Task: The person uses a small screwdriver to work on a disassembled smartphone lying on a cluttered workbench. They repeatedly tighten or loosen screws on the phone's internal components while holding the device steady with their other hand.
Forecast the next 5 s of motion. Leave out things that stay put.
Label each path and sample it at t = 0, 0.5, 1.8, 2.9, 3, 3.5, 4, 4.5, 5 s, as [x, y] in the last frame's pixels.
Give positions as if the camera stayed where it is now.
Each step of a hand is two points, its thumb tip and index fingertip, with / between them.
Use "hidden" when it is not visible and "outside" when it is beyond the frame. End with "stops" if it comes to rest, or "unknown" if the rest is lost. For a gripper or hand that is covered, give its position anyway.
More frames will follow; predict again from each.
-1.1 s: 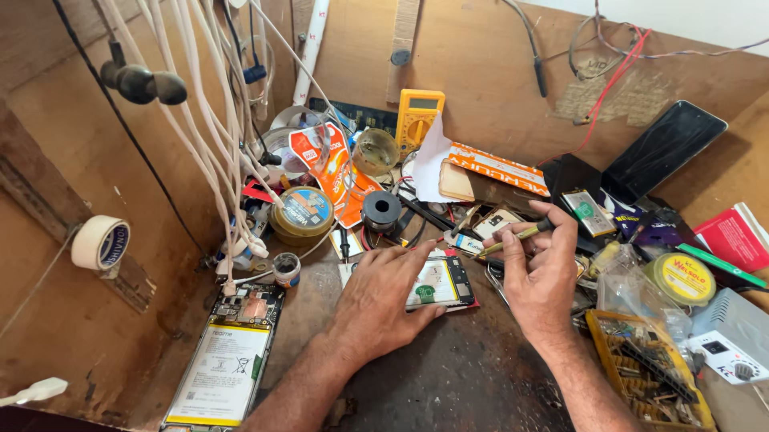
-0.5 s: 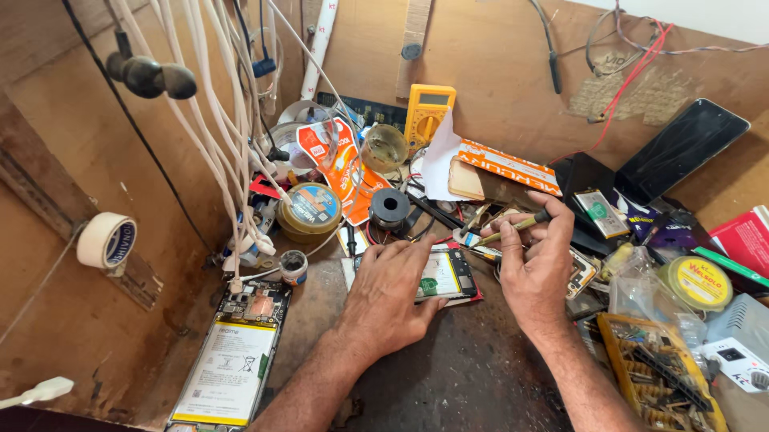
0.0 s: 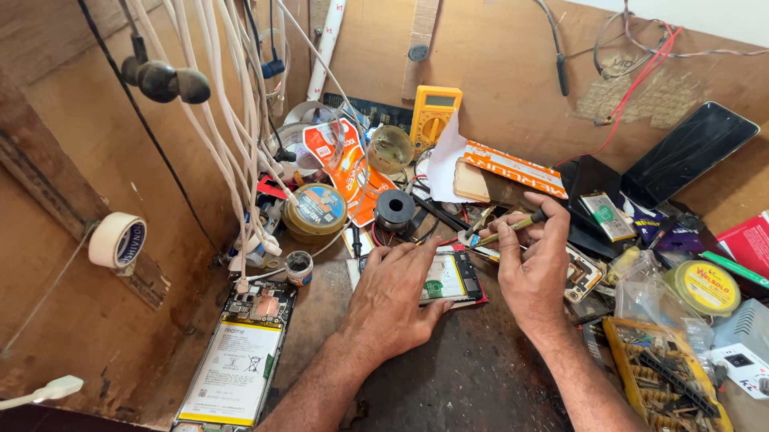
small brass-colored screwdriver: [508, 229] [509, 229] [492, 217] [485, 215] [486, 214] [489, 215] [491, 214] [492, 216] [503, 224]
right hand: [501, 226]/[527, 198] [503, 226]/[528, 198] [470, 220]/[491, 199] [467, 221]/[487, 196] [461, 218]/[486, 191] [473, 225]/[486, 198] [469, 220]/[490, 197] [471, 224]/[495, 205] [489, 223]/[509, 200]

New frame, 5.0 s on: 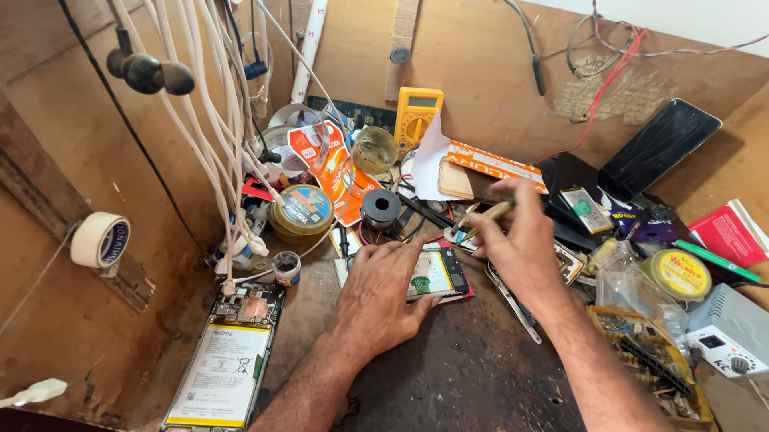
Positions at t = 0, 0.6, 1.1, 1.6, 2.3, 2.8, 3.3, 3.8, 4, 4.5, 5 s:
small brass-colored screwdriver: [488, 217] [496, 274] [492, 277] [497, 279] [490, 281] [497, 282] [491, 280] [489, 274] [488, 273] [500, 271] [512, 265]
left hand: [432, 302]/[421, 234] [429, 299]/[416, 234] [431, 299]/[415, 232] [430, 299]/[415, 233] [427, 298]/[412, 233] [428, 298]/[413, 234] [429, 298]/[412, 233] [429, 296]/[412, 233] [429, 298]/[413, 233] [436, 300]/[423, 238] [472, 255]/[481, 252]
right hand: [474, 216]/[493, 194] [479, 287]/[488, 280] [479, 291]/[490, 282] [482, 287]/[494, 277] [479, 293]/[488, 281] [476, 290]/[492, 282] [474, 291]/[489, 283] [471, 279]/[486, 274] [472, 277]/[487, 272] [486, 275]/[500, 267] [488, 261]/[506, 260]

